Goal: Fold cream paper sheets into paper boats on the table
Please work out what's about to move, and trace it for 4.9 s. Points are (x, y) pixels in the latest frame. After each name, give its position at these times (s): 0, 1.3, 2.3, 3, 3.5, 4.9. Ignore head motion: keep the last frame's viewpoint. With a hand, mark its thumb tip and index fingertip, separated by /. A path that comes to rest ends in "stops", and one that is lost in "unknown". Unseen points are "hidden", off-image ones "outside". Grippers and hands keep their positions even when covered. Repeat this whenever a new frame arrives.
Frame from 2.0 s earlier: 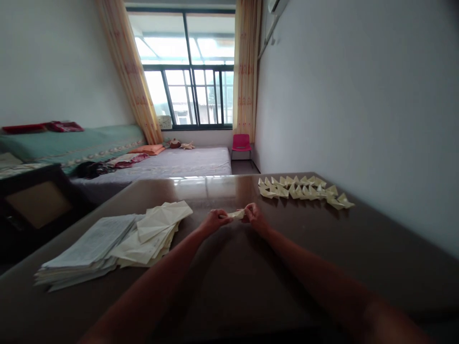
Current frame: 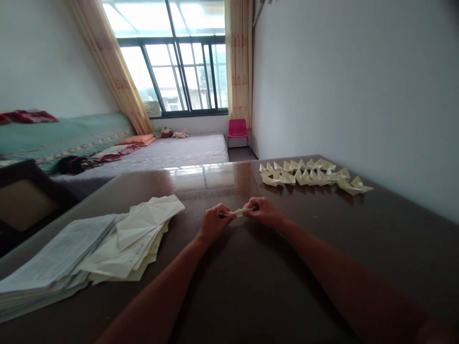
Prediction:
cream paper boat: (238, 213) (239, 216) (240, 213) (329, 189) (344, 189) (344, 192)
creased cream paper sheet: (157, 211) (157, 211) (157, 211) (157, 211) (157, 211) (234, 213)
left hand: (236, 216)/(227, 219) (233, 217)/(234, 217) (230, 213)/(232, 210) (230, 215)/(231, 206) (228, 216)/(232, 210) (230, 225)/(243, 221)
right hand: (244, 215)/(247, 213) (244, 215)/(245, 215) (250, 213)/(249, 213) (325, 189)/(323, 193) (347, 192)/(353, 191) (255, 218)/(249, 194)

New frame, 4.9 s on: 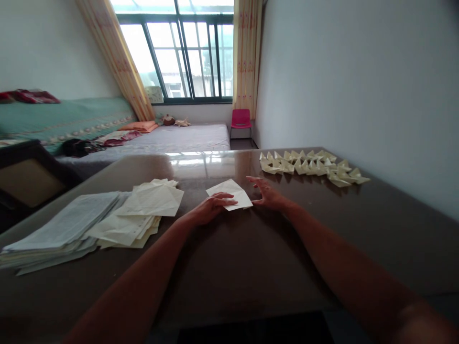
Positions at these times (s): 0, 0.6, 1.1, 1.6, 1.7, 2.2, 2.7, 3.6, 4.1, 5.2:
left hand: (226, 206)/(239, 203) (228, 207)/(239, 201) (222, 205)/(218, 211) (218, 195)/(213, 184) (218, 197)/(217, 185) (216, 203)/(221, 199) (224, 206)/(236, 202) (228, 206)/(231, 203) (221, 203)/(225, 204) (226, 200)/(224, 208)
right hand: (250, 202)/(246, 178) (244, 193)/(246, 181) (248, 194)/(246, 199) (243, 187)/(243, 188) (242, 190)/(242, 185) (239, 192)/(240, 193) (239, 191)/(239, 191) (242, 206)/(237, 198) (241, 204)/(235, 206) (240, 193)/(244, 196)

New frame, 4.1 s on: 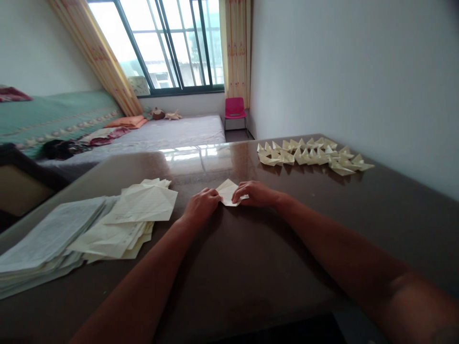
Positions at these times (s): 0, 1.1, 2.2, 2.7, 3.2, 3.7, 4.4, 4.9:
creased cream paper sheet: (229, 193) (230, 192) (231, 194) (228, 194) (230, 195) (234, 191) (238, 195) (242, 198)
left hand: (218, 201)/(222, 202) (224, 198)/(222, 206) (234, 212)/(235, 199) (233, 215)/(234, 202) (225, 211)/(224, 209) (227, 202)/(225, 200) (236, 211)/(239, 208) (233, 212)/(242, 208)
right hand: (240, 202)/(234, 204) (238, 190)/(243, 192) (237, 189)/(241, 189) (236, 201)/(234, 201) (245, 207)/(244, 210) (246, 187)/(241, 180) (253, 200)/(244, 200) (257, 209)/(252, 209)

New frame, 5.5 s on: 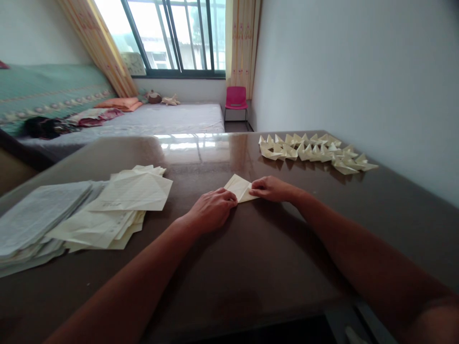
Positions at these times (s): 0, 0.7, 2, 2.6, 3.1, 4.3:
left hand: (231, 207)/(239, 208) (232, 207)/(244, 200) (235, 210)/(246, 204) (229, 206)/(233, 208) (230, 204)/(227, 205) (229, 193)/(226, 195)
right hand: (250, 194)/(258, 198) (249, 193)/(255, 195) (264, 199)/(263, 203) (249, 192)/(242, 194) (243, 206)/(243, 205) (242, 193)/(237, 185)

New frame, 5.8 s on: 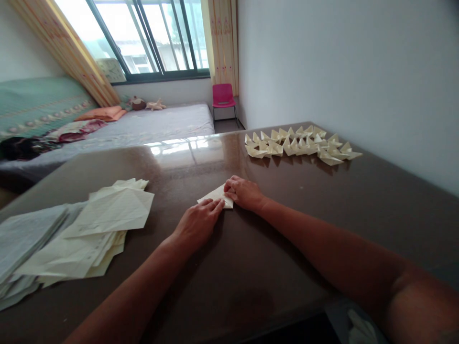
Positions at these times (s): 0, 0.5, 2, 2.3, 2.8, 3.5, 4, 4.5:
creased cream paper sheet: (217, 198) (217, 198) (233, 205) (235, 210) (235, 209) (235, 211) (226, 206) (224, 207)
left hand: (215, 214)/(225, 203) (214, 222)/(229, 207) (221, 219)/(230, 215) (231, 225)/(227, 219) (235, 224)/(234, 210) (230, 222)/(232, 210) (225, 225)/(223, 215) (218, 220)/(220, 217)
right hand: (226, 193)/(227, 193) (227, 194)/(227, 193) (234, 186)/(232, 187) (225, 192)/(224, 194) (239, 188)/(233, 191) (236, 194)/(236, 193) (237, 210)/(232, 204) (238, 216)/(237, 212)

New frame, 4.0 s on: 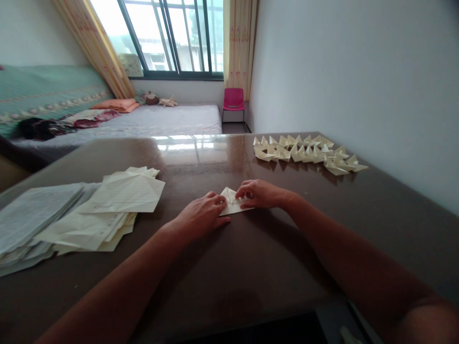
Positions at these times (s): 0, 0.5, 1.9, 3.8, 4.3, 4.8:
creased cream paper sheet: (232, 202) (230, 202) (232, 202) (234, 201) (232, 203) (252, 164)
left hand: (230, 219)/(228, 209) (224, 213)/(225, 211) (225, 204)/(222, 210) (215, 211)/(218, 211) (221, 205)/(216, 209) (223, 200)/(222, 196)
right hand: (242, 207)/(238, 200) (242, 212)/(242, 209) (246, 200)/(243, 199) (250, 195)/(250, 195) (237, 202)/(236, 195) (252, 166)/(251, 155)

